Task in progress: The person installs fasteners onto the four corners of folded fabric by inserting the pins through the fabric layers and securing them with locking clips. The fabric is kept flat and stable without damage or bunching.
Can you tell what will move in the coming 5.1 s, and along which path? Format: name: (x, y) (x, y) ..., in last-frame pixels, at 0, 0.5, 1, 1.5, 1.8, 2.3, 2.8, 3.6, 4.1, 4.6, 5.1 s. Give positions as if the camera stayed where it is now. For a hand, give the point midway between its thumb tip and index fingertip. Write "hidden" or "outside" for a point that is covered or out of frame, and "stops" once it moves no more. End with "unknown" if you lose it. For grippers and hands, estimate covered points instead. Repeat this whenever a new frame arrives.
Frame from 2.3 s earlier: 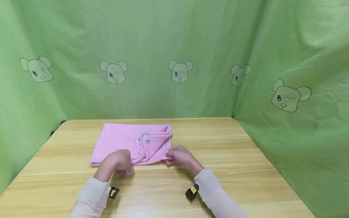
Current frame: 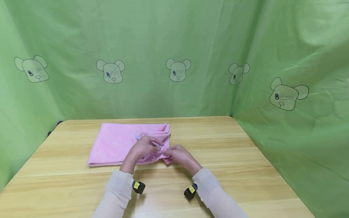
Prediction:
light blue pin fastener: (159, 148) (162, 149) (163, 151) (164, 153) (165, 154) stops
left hand: (170, 147) (171, 149) (170, 150) (171, 152) (172, 153) (173, 155) (171, 151) (149, 135) (152, 140) (163, 146) (170, 143)

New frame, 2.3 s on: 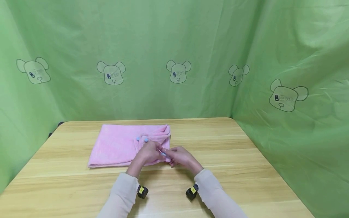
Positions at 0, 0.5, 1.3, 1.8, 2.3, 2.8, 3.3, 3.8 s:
left hand: (174, 156) (171, 152) (149, 136) (153, 141) (164, 147) (170, 144) (172, 147) (173, 155)

